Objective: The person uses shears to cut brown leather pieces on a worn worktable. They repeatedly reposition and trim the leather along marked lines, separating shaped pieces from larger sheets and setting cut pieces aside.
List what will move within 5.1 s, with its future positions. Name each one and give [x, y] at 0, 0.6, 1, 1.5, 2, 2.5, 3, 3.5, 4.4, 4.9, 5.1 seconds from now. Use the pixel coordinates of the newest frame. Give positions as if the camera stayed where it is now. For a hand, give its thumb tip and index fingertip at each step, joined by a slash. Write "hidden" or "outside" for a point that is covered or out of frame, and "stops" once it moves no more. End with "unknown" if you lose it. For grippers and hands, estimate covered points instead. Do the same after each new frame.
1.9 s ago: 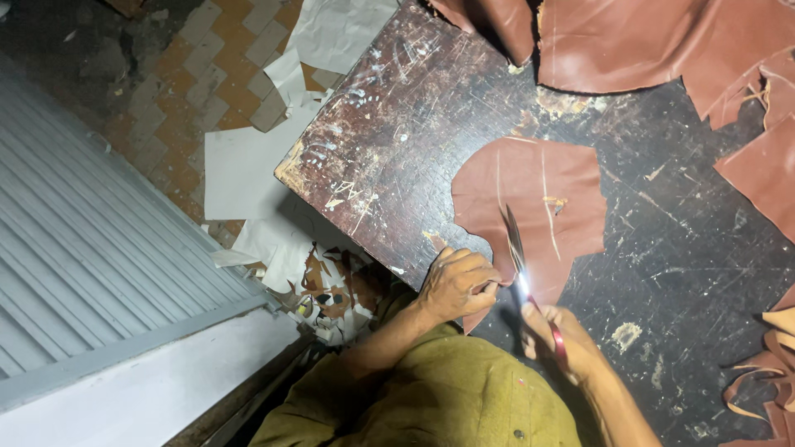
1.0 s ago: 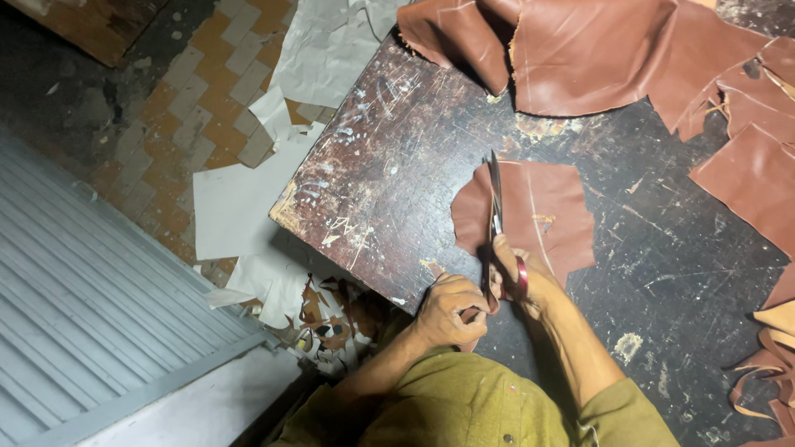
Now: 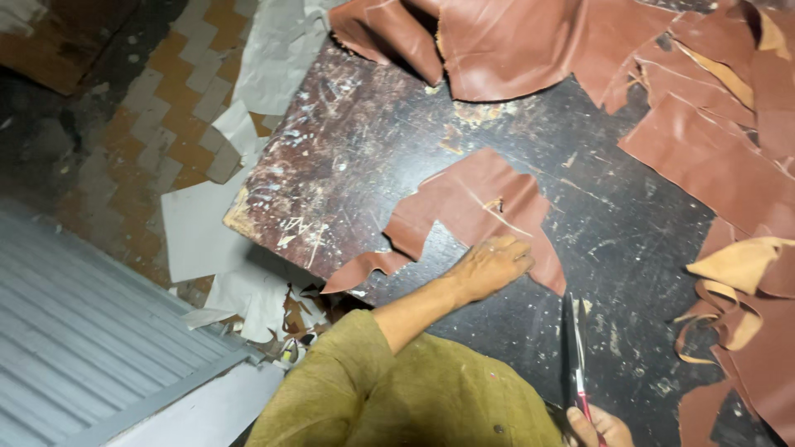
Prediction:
red-handled shears: [578, 372] [581, 319] [584, 322] [573, 373] [568, 364] [567, 362] [555, 339] [543, 313] [545, 337] [534, 297] [534, 299]
small tapered brown leather panel: [472, 211] [490, 229] [490, 231] [513, 256] [513, 263] [513, 264] [513, 266] [513, 265] [514, 267] [508, 260] [508, 259]
left hand: [511, 271]/[521, 267] [552, 281]/[556, 271] [550, 281]/[554, 274] [521, 329]/[528, 324] [504, 343]/[509, 337] [503, 344]/[508, 336] [502, 345]/[509, 338] [505, 349]/[511, 341] [488, 278]/[492, 250] [488, 278]/[490, 243] [487, 278]/[489, 243]
right hand: [567, 405]/[564, 417] [570, 341]/[567, 361] [568, 343]/[573, 372] [576, 398]/[572, 426] [569, 403]/[582, 424] [568, 402]/[583, 423] [554, 385]/[567, 407] [533, 347]/[537, 371] [536, 371]/[543, 395] [524, 324]/[520, 347] [519, 325]/[526, 351]

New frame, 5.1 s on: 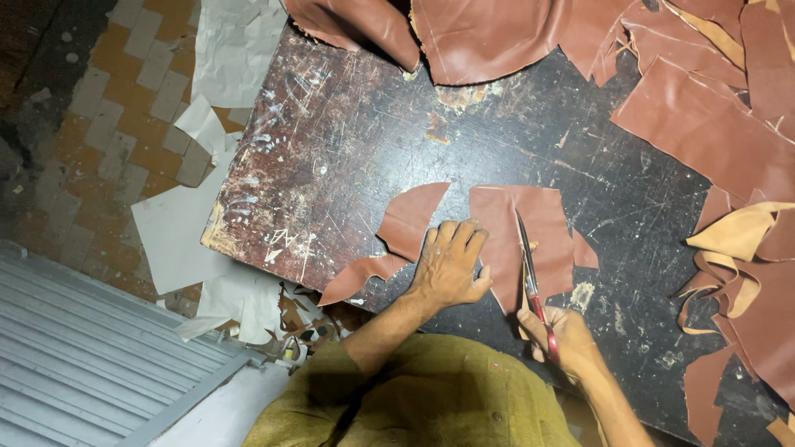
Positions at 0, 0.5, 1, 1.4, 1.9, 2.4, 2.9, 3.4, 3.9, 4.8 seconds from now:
red-handled shears: [532, 283] [559, 281] [642, 351] [630, 346] [581, 343] [553, 355] [545, 343] [535, 319] [538, 324] [552, 294]
small tapered brown leather panel: [501, 242] [501, 245] [558, 199] outside stops
small leather strip with tan back: hidden [571, 271] [571, 271] [571, 271] [521, 217] [508, 227] [508, 247] [509, 252] [512, 249] [481, 212]
left hand: [484, 270]/[483, 234] [493, 243]/[476, 198] [594, 221]/[598, 202] [581, 230]/[603, 205] [498, 232]/[489, 207] [506, 263]/[497, 233] [507, 293]/[509, 259] [510, 301]/[512, 258] [512, 307]/[513, 253] [520, 253]/[522, 227]
right hand: [519, 311]/[528, 337] [542, 304]/[541, 325] [598, 359]/[595, 381] [591, 354]/[588, 373] [560, 366]/[559, 377] [560, 374]/[551, 393] [538, 365]/[538, 387] [523, 341]/[528, 366] [523, 306]/[520, 331] [563, 306]/[552, 333]

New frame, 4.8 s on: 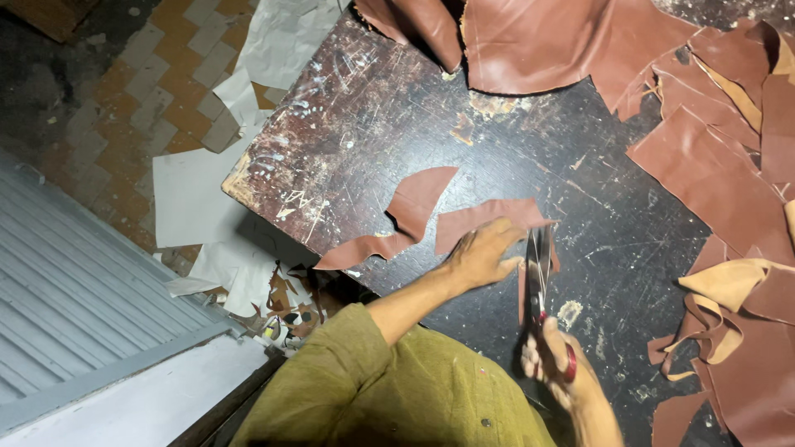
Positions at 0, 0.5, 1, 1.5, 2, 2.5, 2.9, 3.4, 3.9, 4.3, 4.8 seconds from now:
red-handled shears: [542, 304] [549, 270] [604, 372] [664, 356] [655, 296] [655, 296] [655, 296] [655, 296] [655, 296] [650, 335] [659, 350]
curved brown leather offcut with tail: [411, 209] [411, 209] [411, 209] [411, 209] [411, 209] [375, 200] [348, 269] hidden hidden hidden hidden
small leather strip with tan back: [488, 221] [482, 221] [630, 159] [759, 117] stops
large oval brown leather piece: [528, 43] [528, 43] [528, 43] [528, 43] [528, 43] [528, 43] [528, 43] outside [568, 268] stops
crumpled brown leather sheet: [414, 25] [414, 25] [414, 25] [414, 25] [414, 25] [414, 25] [414, 25] [414, 25] [414, 25] [450, 88] outside
thin pointed leather sliver: [522, 292] [522, 292] [522, 292] [502, 317] [463, 312] [419, 306] stops
left hand: [518, 261]/[525, 237] [524, 239]/[522, 216] [646, 175]/[651, 148] [525, 263]/[529, 224] [442, 289]/[438, 253] [320, 231]/[306, 212] [312, 296]/[308, 293] [419, 297]/[429, 270] [326, 245]/[314, 216] [439, 173]/[454, 126] [596, 33]/outside
right hand: [549, 321]/[534, 346] [534, 298]/[547, 323] [559, 389]/[569, 414] [632, 379]/[647, 374] [515, 316]/[523, 306] [498, 281]/[507, 271] [476, 207]/[486, 193] [557, 47]/[571, 6] [618, 320]/[616, 313] [618, 343]/[630, 329] [650, 392]/[657, 374]

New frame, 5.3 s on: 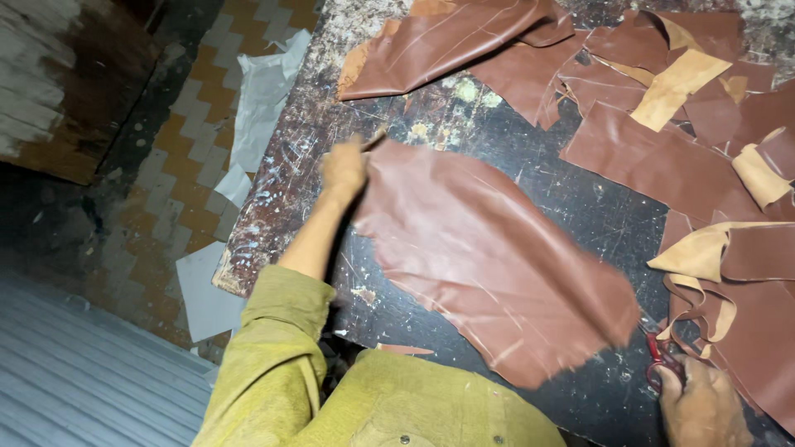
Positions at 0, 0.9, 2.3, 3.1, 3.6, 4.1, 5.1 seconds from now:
red-handled shears: [653, 341] [646, 327] [558, 342] [565, 292] [570, 292] [614, 327] [553, 374]
large oval brown leather piece: [487, 255] [411, 232] [413, 245] [413, 246] [430, 256] [429, 259] [405, 240]
narrow ragged leather trimming: hidden hidden hidden [581, 244] [581, 244] [628, 286] [622, 286]
left hand: [368, 154]/[364, 147] [442, 331]/[452, 310] [488, 347]/[502, 336] [486, 346]/[499, 339] [480, 355]/[489, 346] [321, 172]/[323, 154] [481, 365]/[483, 349]
right hand: [658, 371]/[678, 364] [634, 363]/[657, 358] [550, 359]/[553, 388] [555, 299]/[555, 330] [564, 303]/[563, 326] [587, 342]/[606, 372] [572, 398]/[586, 416]

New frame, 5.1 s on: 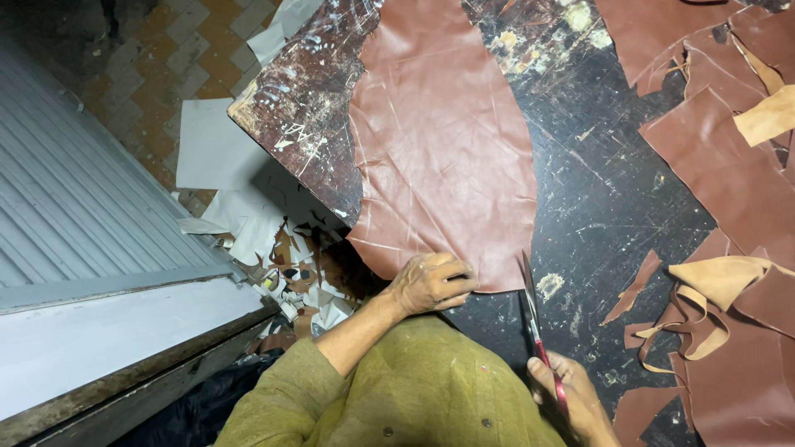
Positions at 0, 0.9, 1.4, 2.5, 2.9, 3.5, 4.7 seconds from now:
red-handled shears: [534, 329] [527, 303] [526, 268] [518, 198] [512, 170] [504, 130] [550, 320]
left hand: [465, 298]/[475, 284] [465, 301]/[473, 290] [466, 300]/[472, 291] [465, 302]/[470, 292] [465, 303]/[470, 293] [466, 301]/[469, 293] [514, 160]/[509, 147]
right hand: [531, 361]/[536, 381] [514, 327]/[522, 352] [507, 288]/[516, 315] [497, 214]/[510, 239] [492, 183]/[507, 214] [488, 144]/[506, 181] [530, 340]/[530, 357]

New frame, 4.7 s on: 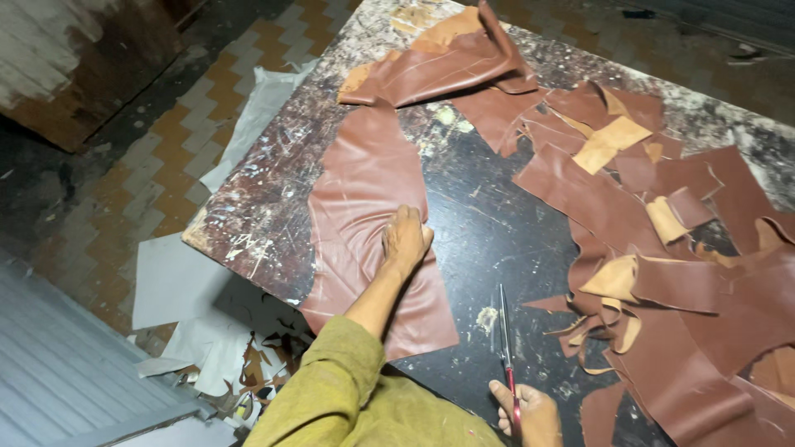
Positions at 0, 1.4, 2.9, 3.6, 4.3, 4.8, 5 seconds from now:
red-handled shears: [508, 360] [451, 321] [450, 260] [457, 244] [493, 388] [460, 345] [459, 342]
large oval brown leather piece: [373, 236] [372, 204] [371, 208] [350, 207] [351, 231] stops
left hand: [428, 228]/[422, 219] [418, 278]/[418, 255] [413, 272]/[417, 265] [412, 278]/[417, 271] [392, 326]/[392, 318] [392, 335]/[392, 325] [396, 342]/[389, 324]
right hand: [496, 384]/[503, 402] [463, 337]/[444, 365] [438, 268]/[437, 296] [453, 254]/[453, 278] [498, 402]/[507, 416] [467, 370]/[480, 390] [464, 368]/[480, 383]

